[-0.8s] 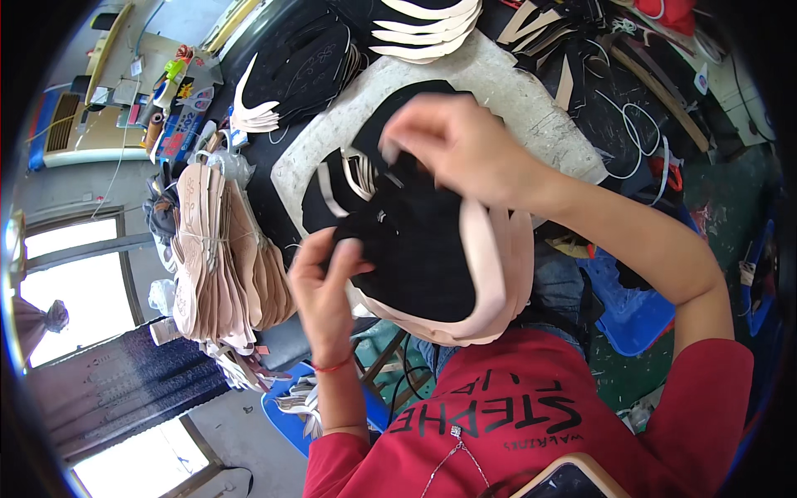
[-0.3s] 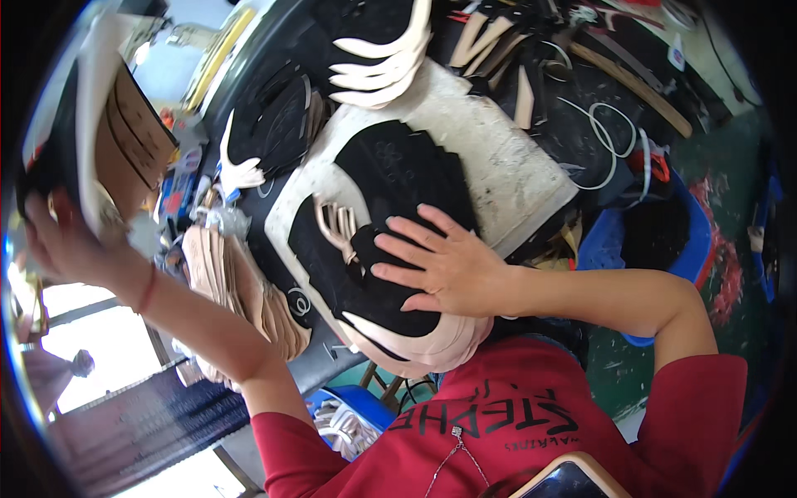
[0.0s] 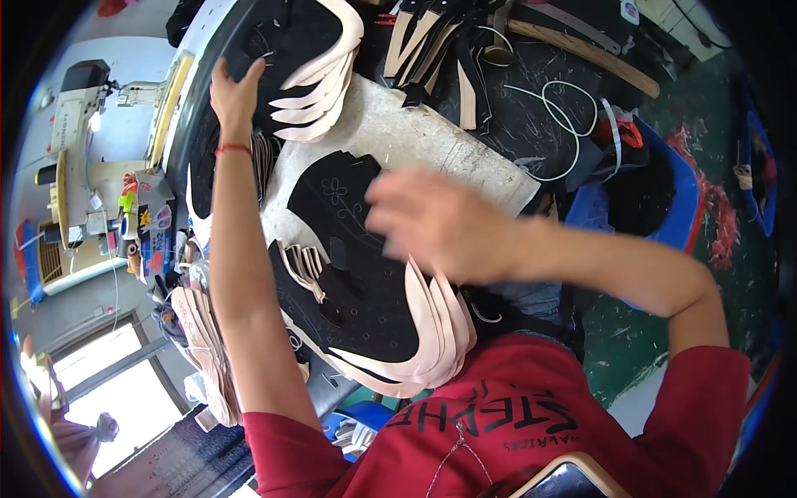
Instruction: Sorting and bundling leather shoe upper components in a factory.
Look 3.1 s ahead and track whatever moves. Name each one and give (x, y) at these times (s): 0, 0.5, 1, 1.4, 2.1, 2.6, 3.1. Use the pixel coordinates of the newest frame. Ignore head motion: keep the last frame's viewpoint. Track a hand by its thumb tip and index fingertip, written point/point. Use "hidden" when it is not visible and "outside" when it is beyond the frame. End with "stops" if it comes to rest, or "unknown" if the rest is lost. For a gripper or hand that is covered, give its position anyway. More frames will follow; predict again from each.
black shoe upper with pale pink trim: (303, 40) (295, 82) stops
black shoe upper with pale pink trim: (365, 309) (365, 309) (365, 309) (365, 309) (379, 331) (370, 343) (378, 344)
left hand: (255, 62)/(227, 62) (422, 317)/(383, 273) (313, 274)/(331, 261) (329, 292)/(318, 270) (361, 300)/(328, 274) (337, 311)/(337, 295) (344, 313)/(341, 298)
right hand: (400, 253)/(378, 220) (407, 37)/(410, 31) (350, 260)/(316, 271) (351, 314)/(334, 291) (370, 286)/(382, 276) (348, 302)/(354, 298) (350, 312)/(364, 300)

